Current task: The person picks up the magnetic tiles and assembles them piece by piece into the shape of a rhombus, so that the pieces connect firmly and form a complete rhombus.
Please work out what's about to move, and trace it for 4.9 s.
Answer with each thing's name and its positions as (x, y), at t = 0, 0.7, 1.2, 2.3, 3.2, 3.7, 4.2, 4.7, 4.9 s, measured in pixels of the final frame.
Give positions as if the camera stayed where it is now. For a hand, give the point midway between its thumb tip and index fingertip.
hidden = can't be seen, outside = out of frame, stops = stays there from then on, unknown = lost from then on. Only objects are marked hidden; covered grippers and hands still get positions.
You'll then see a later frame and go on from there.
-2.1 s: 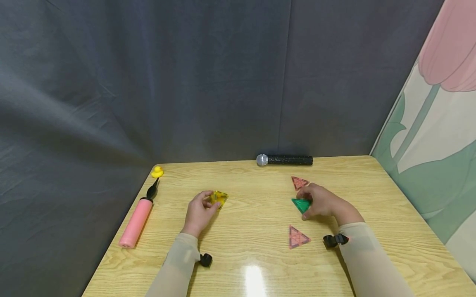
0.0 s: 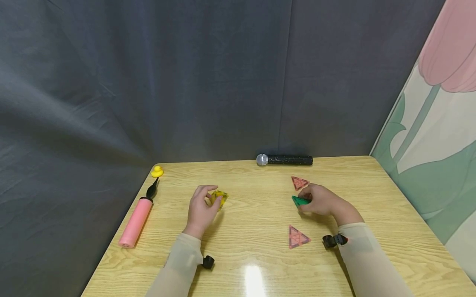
red triangular magnetic tile: (297, 238) (297, 238) (297, 238) (299, 238) (293, 234) (287, 226) (281, 219) stops
left hand: (226, 193) (260, 207) (285, 224) (305, 253) (295, 245) (290, 235) (285, 227) stops
right hand: (303, 203) (304, 200) (304, 198) (309, 191) (309, 195) (309, 193) (306, 194) (303, 195) (300, 196)

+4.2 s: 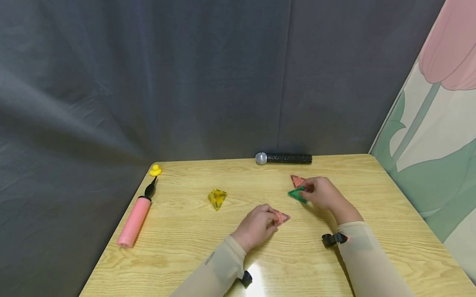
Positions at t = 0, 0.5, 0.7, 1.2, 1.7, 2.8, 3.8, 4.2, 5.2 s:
green triangular magnetic tile: (297, 195) (295, 196) (292, 197) (286, 200) (281, 202) stops
right hand: (305, 192) (302, 194) (300, 195) (292, 198) (288, 201) (284, 203) (285, 203) (288, 197) (306, 185)

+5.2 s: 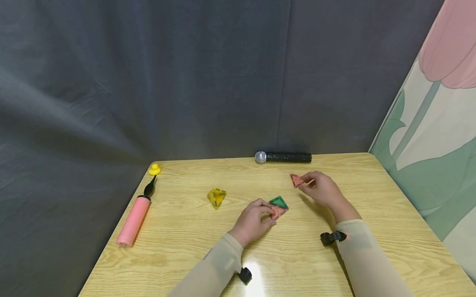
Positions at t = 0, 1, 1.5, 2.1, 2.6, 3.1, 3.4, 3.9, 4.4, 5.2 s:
right hand: (306, 184) (305, 182) (303, 181) (303, 181) (295, 181) (295, 181) (295, 181) (296, 182) (300, 178) (301, 177)

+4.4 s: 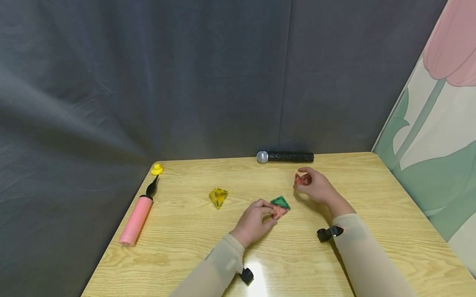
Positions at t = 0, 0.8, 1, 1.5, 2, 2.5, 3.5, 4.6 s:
green triangular magnetic tile: (280, 202) (280, 202) (279, 200) (275, 199) (269, 196) (267, 194) stops
red triangular magnetic tile: (280, 211) (280, 211) (277, 209) (275, 209) (270, 206) stops
red triangular magnetic tile: (300, 180) (303, 179) (302, 180) (298, 181) (291, 187) (282, 197) (276, 201) (274, 199)
left hand: (283, 217) (282, 217) (280, 215) (278, 214) (274, 211) stops
right hand: (302, 178) (303, 176) (303, 178) (302, 179) (295, 184) (286, 193) (282, 200) (277, 197)

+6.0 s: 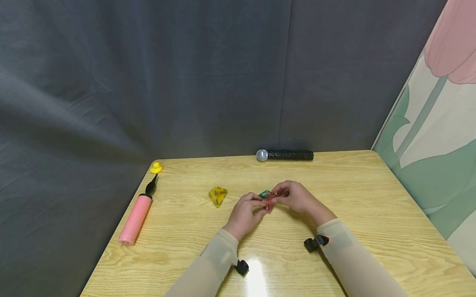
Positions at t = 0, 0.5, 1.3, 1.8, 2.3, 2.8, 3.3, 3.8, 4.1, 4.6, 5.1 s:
left hand: (273, 208) (273, 208) (272, 209) (270, 207) (258, 192) (235, 178) (211, 177) (211, 188) (216, 193) (220, 196) (221, 197)

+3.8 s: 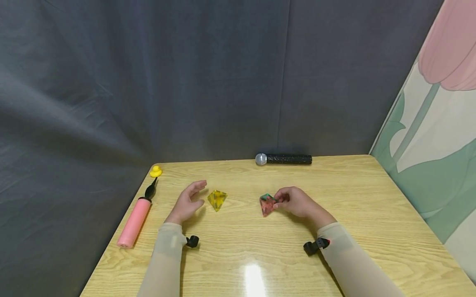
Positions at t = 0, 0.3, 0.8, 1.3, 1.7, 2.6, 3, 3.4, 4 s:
yellow magnetic tile pyramid: (217, 199) (217, 199) (217, 199) (218, 199) (218, 199) (227, 203) (233, 204) (241, 207) (246, 208)
left hand: (210, 191) (215, 196) (219, 199) (220, 200) (221, 200) (230, 203) (236, 205) (243, 207) (247, 208)

